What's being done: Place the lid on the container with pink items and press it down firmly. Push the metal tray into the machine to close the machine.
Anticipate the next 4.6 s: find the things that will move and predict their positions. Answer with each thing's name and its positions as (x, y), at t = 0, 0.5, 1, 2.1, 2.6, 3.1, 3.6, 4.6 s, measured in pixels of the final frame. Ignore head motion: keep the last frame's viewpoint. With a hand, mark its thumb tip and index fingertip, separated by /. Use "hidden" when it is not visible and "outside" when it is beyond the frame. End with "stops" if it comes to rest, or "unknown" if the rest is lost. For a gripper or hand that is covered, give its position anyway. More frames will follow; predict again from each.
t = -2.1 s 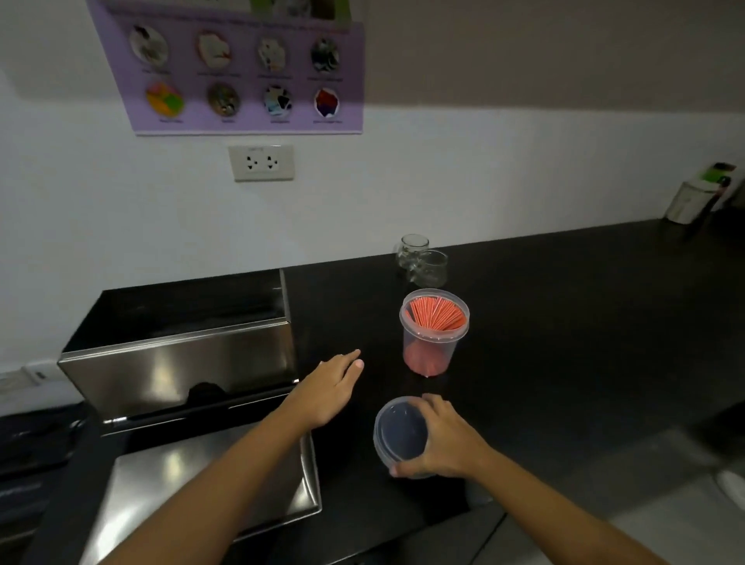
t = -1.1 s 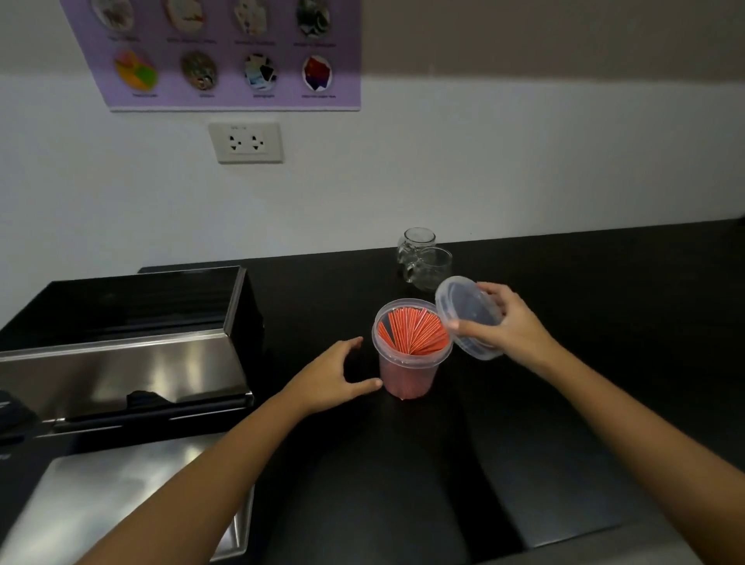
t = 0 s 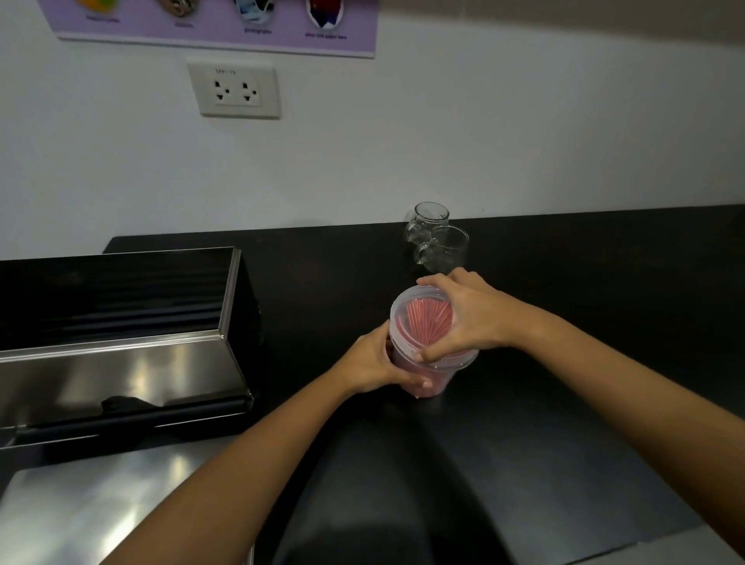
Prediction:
left hand: (428, 384)/(417, 321) (429, 384)/(418, 324) (429, 385)/(417, 323) (428, 386)/(420, 327) (429, 386)/(417, 329) (430, 386)/(411, 326) (395, 388)/(369, 329) (77, 534)/(106, 475)
right hand: (417, 359)/(412, 277) (409, 359)/(410, 280) (417, 365)/(401, 276) (401, 344)/(404, 278) (422, 368)/(414, 278) (417, 368)/(413, 280) (418, 310)/(424, 260) (245, 426)/(265, 391)

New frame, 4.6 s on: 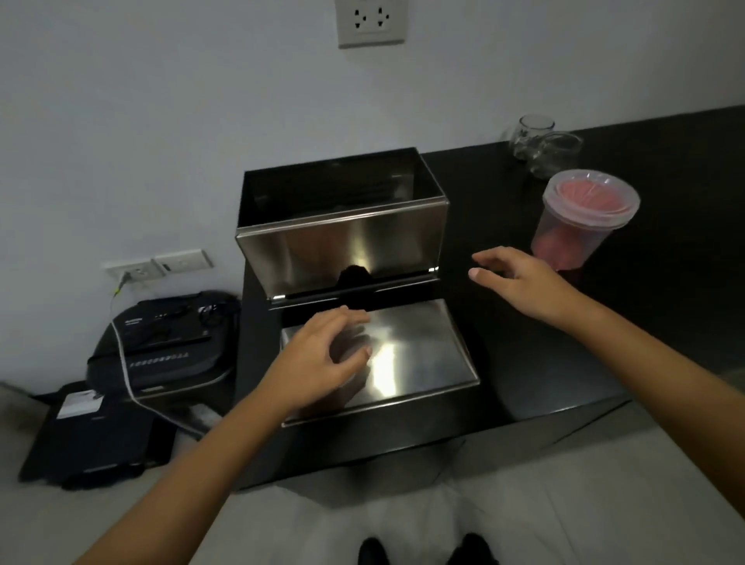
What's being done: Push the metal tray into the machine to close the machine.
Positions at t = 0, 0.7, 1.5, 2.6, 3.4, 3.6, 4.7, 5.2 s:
stainless steel tray-like cover: (378, 358) (371, 358) (376, 357) (359, 190) (334, 172) (333, 177) (332, 183) (335, 184)
left hand: (369, 346)/(371, 313) (311, 360)/(287, 355) (314, 360)/(286, 348) (275, 192)/(266, 195) (264, 165)/(237, 166) (263, 164)/(239, 166) (264, 170)/(245, 177) (251, 162)/(243, 172)
right hand: (469, 271)/(467, 254) (432, 332)/(450, 310) (433, 335)/(445, 309) (441, 160)/(469, 134) (394, 140)/(420, 129) (395, 144)/(425, 127) (390, 154)/(419, 142) (391, 155)/(413, 133)

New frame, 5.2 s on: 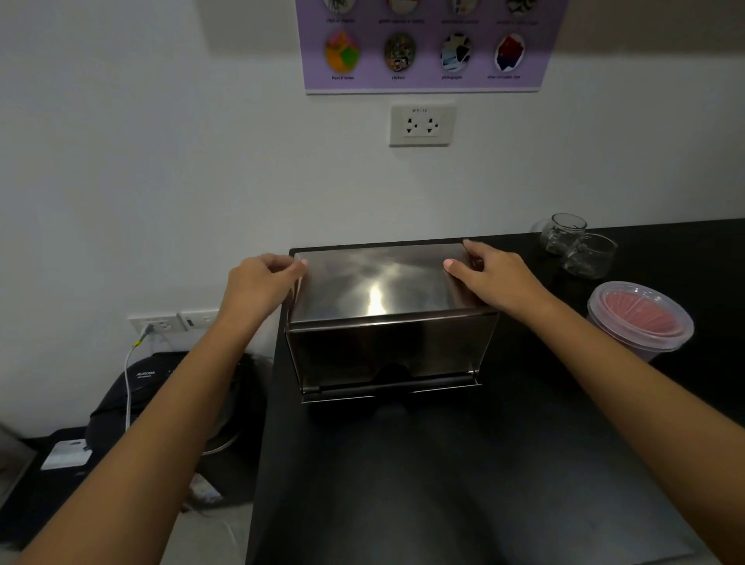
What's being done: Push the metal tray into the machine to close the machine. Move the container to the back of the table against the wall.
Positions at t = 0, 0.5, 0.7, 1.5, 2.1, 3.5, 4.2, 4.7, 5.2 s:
round clear plastic lid: (641, 312) (641, 312) (641, 312) (641, 312) (641, 312) (589, 294) (539, 244) (513, 222) (501, 210)
clear plastic container with pink items: (631, 332) (631, 332) (631, 332) (631, 332) (631, 332) (589, 314) (539, 263) (512, 240) (500, 228)
left hand: (308, 257)/(296, 261) (306, 255)/(297, 253) (304, 254)/(297, 252) (364, 222)/(365, 213) (607, 243)/(620, 237) (597, 326)/(563, 291) (545, 268)/(515, 251) (518, 245)/(494, 230) (504, 233)/(480, 221)
right hand: (443, 260)/(463, 236) (446, 258)/(459, 241) (446, 258)/(459, 240) (493, 252)/(494, 237) (674, 261)/(661, 247) (606, 345)/(593, 298) (547, 287)/(546, 256) (518, 263)/(520, 236) (506, 248)/(507, 228)

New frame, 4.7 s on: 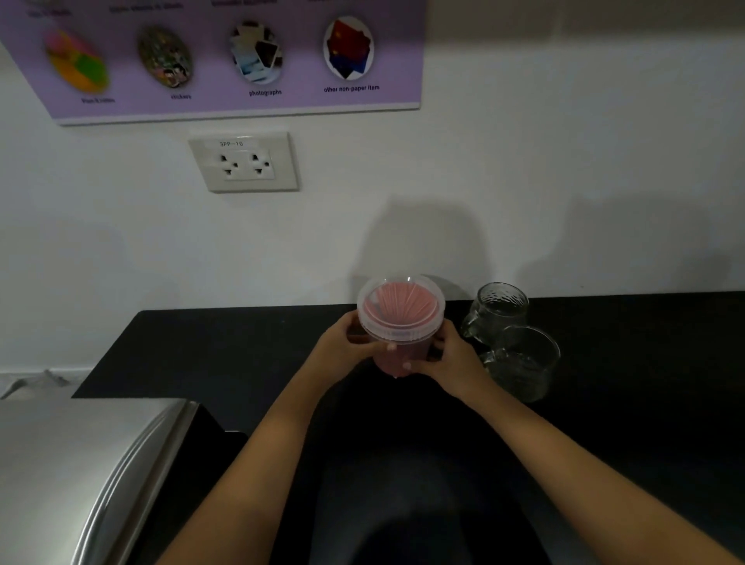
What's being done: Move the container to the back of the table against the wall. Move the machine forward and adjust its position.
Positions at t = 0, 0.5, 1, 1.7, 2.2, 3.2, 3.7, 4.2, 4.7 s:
round clear plastic lid: (402, 304) (397, 279) stops
clear plastic container with pink items: (400, 330) (396, 304) stops
stainless steel tray-like cover: (72, 483) (72, 483) (72, 483) (72, 483) (72, 483) (35, 461) (71, 449) (135, 384) (187, 324)
stainless steel dispenser box: (169, 513) (169, 513) (169, 513) (169, 513) (169, 513) (127, 495) (138, 501) (179, 447) (215, 384)
left hand: (395, 345)/(376, 311) (388, 318)/(370, 291) (388, 314)/(365, 290) (386, 423)/(368, 379) outside outside outside outside/(51, 445) (77, 409)/(119, 379)
right hand: (401, 368)/(422, 319) (399, 336)/(415, 301) (403, 331)/(419, 295) (449, 431)/(460, 372) outside/(438, 499) outside/(192, 502) outside/(196, 474) (151, 518)/(238, 410) (230, 404)/(289, 341)

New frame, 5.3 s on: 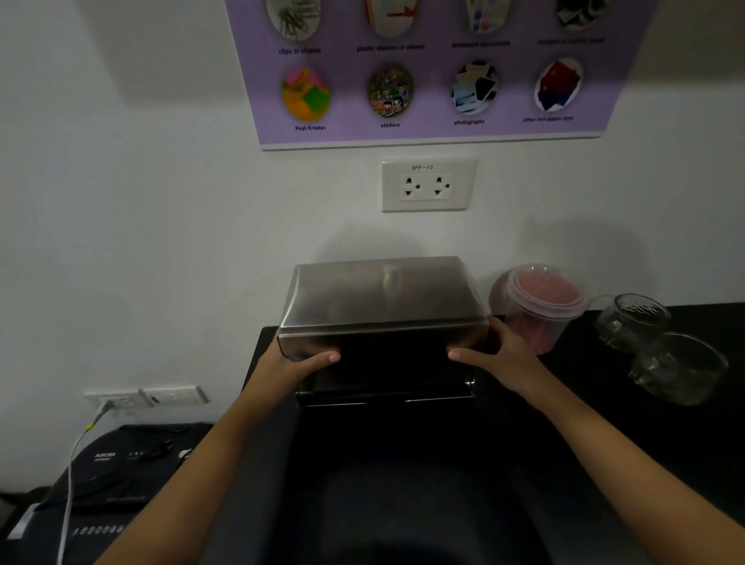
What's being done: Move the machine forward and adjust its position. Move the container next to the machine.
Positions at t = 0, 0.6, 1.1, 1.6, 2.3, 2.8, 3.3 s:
round clear plastic lid: (547, 289) (547, 289) (547, 289) (547, 289) (547, 289) (544, 289) (530, 290)
left hand: (337, 359)/(330, 342) (337, 349)/(331, 333) (334, 348)/(323, 328) (342, 391)/(332, 386) (541, 325)/(506, 314) (531, 316)/(517, 306) (522, 321)/(511, 304)
right hand: (450, 355)/(461, 315) (446, 346)/(459, 308) (451, 346)/(460, 319) (552, 364)/(559, 347) (597, 316)/(585, 315) (570, 307)/(552, 306) (554, 311)/(539, 307)

